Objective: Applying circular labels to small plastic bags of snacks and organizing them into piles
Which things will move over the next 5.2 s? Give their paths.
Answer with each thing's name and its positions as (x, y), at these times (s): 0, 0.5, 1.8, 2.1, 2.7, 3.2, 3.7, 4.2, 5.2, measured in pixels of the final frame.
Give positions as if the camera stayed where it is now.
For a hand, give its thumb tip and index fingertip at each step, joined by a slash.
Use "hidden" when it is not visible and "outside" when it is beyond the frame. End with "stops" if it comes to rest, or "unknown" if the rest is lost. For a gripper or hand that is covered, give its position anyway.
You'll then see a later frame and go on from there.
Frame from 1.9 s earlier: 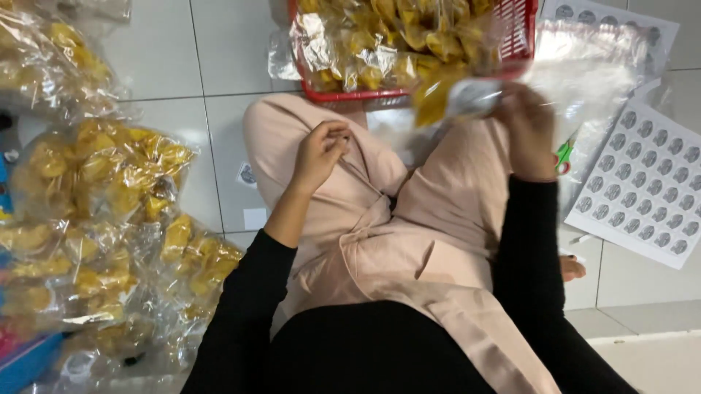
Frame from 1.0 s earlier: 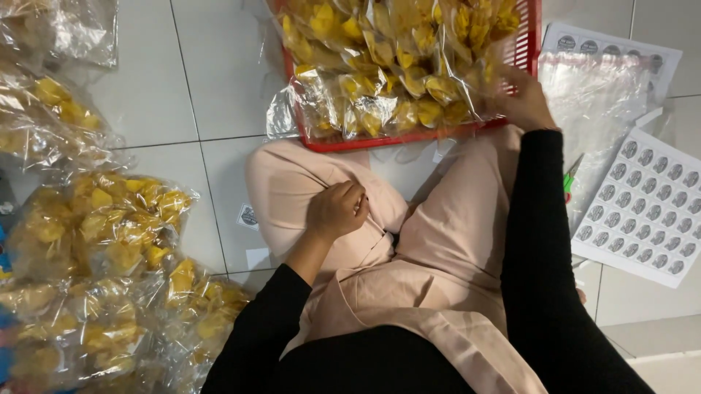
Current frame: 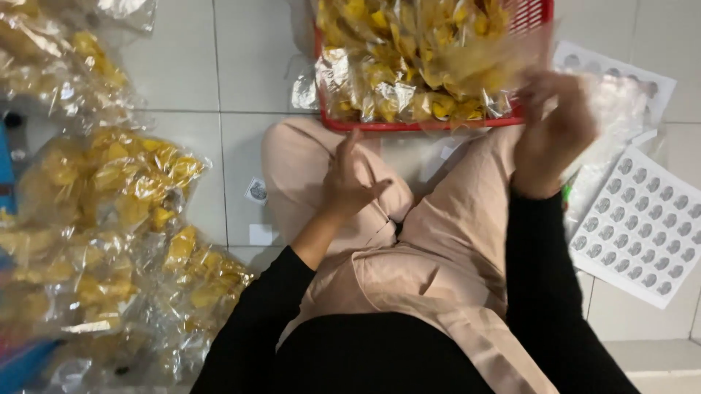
small clear bag of yellow chips: (482, 63) (332, 191) (348, 225) (347, 225) (349, 255) (347, 245) (351, 232) (353, 237) (334, 214)
white paper label with round logo: (257, 190) (257, 190) (257, 190) (263, 192) (315, 217) (331, 228) (335, 230) (343, 235) (350, 217)
left hand: (389, 180)/(357, 135) (345, 196)/(323, 161) (266, 192)/(251, 178) (261, 194)/(263, 191) (328, 214)/(318, 190) (350, 222)/(342, 195) (357, 233)/(349, 201) (350, 222)/(343, 194) (351, 213)/(320, 185)
right hand: (544, 80)/(532, 91) (397, 189)/(413, 189) (377, 223)/(378, 219) (372, 227)/(370, 222) (359, 246)/(360, 245) (355, 236)/(359, 237) (359, 230)/(361, 231) (360, 232)/(361, 232) (370, 208)/(372, 193)

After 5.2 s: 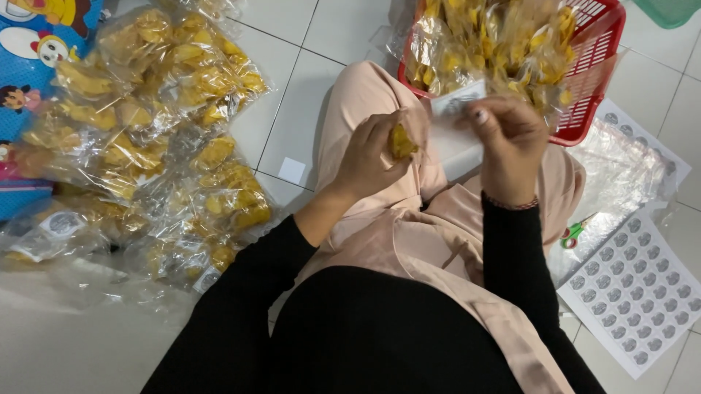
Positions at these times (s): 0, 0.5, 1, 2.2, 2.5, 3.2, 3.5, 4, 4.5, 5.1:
small clear bag of yellow chips: (410, 136) (389, 131) (391, 129) (403, 121) (400, 121) (374, 111) (374, 112) (374, 114) (377, 124) (371, 123)
white paper label with round logo: (459, 102) (581, 52) (501, 101) (445, 107) (448, 110) (415, 112) (415, 115) (420, 116) (412, 126) (401, 127)
left hand: (409, 157)/(401, 114) (374, 152)/(378, 105) (372, 150)/(377, 104) (367, 122)/(337, 91) (380, 127)/(376, 116) (387, 125)/(357, 96) (385, 125)/(353, 98) (386, 123)/(354, 97) (385, 142)/(364, 106) (370, 133)/(361, 100)
right hand: (466, 114)/(468, 107) (589, 52)/(632, 27) (518, 95)/(541, 90) (456, 113)/(462, 94) (465, 114)/(463, 101) (439, 119)/(443, 119) (430, 114)/(433, 105) (437, 112)/(442, 110) (427, 117)/(432, 112) (416, 122)/(424, 111)

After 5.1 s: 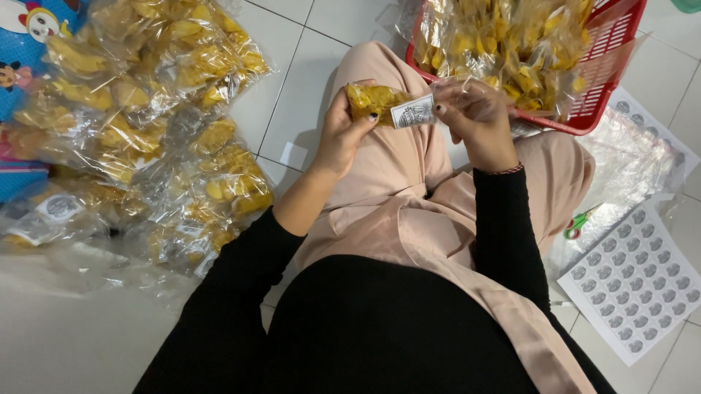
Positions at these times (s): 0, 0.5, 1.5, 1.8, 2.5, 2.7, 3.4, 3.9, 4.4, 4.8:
small clear bag of yellow chips: (381, 105) (387, 109) (387, 108) (388, 107) (394, 107) (403, 110) (452, 81) (583, 106) (687, 44) (586, 78)
white paper label with round logo: (413, 112) (423, 115) (419, 111) (426, 107) (429, 112) (434, 119) (483, 86) (612, 122) outside hidden
left hand: (380, 117)/(371, 80) (381, 117)/(372, 83) (385, 114)/(379, 87) (385, 113)/(379, 90) (393, 114)/(388, 79) (403, 120)/(398, 87) (427, 93)/(425, 76) (459, 140)/(474, 119) (463, 140)/(471, 117) (455, 142)/(453, 126)
right hand: (430, 106)/(439, 94) (426, 118)/(437, 102) (442, 109)/(448, 100) (442, 103)/(448, 92) (446, 112)/(456, 106) (456, 116)/(463, 111) (597, 130)/(607, 118) (589, 125)/(611, 117) (685, 59)/outside (591, 106)/(586, 100)

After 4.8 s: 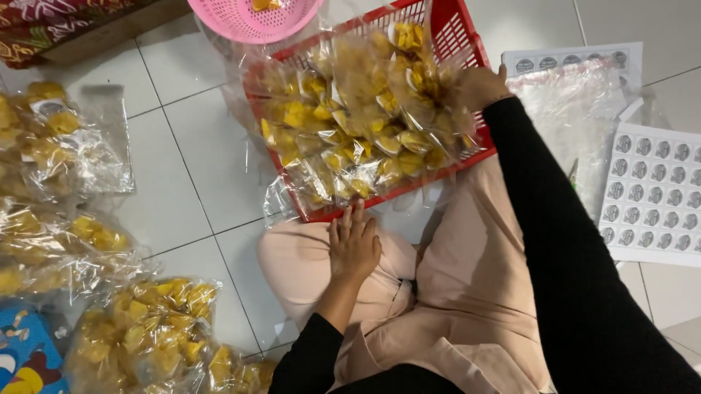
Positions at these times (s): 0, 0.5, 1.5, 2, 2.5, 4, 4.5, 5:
small clear bag of yellow chips: hidden hidden (442, 80) (499, 104) (363, 282) (302, 314) (350, 311) (355, 324)
left hand: (377, 239)/(368, 220) (377, 232)/(374, 221) (377, 242)/(369, 234) (376, 247)/(367, 224) (378, 271)/(349, 251) (323, 299)/(295, 289) (351, 319)/(319, 289) (295, 303)/(277, 290)
right hand: (471, 109)/(464, 101) (461, 18)/(456, 19) (448, 62)/(450, 39) (533, 108)/(546, 90) (393, 292)/(385, 287) (410, 298)/(393, 268) (371, 315)/(364, 301) (370, 319)/(361, 306)

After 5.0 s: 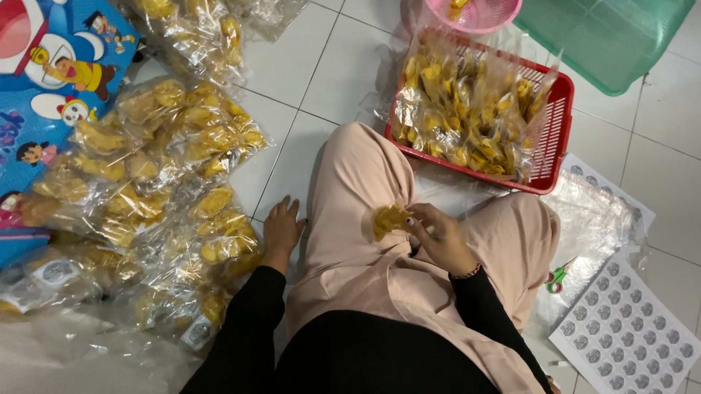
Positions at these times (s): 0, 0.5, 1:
small clear bag of yellow chips: (390, 220) (378, 237) (380, 235)
left hand: (303, 221)/(297, 202) (299, 222)/(295, 209) (286, 245)/(278, 226)
right hand: (407, 220)/(405, 209) (396, 234)/(391, 220) (394, 233)/(392, 221)

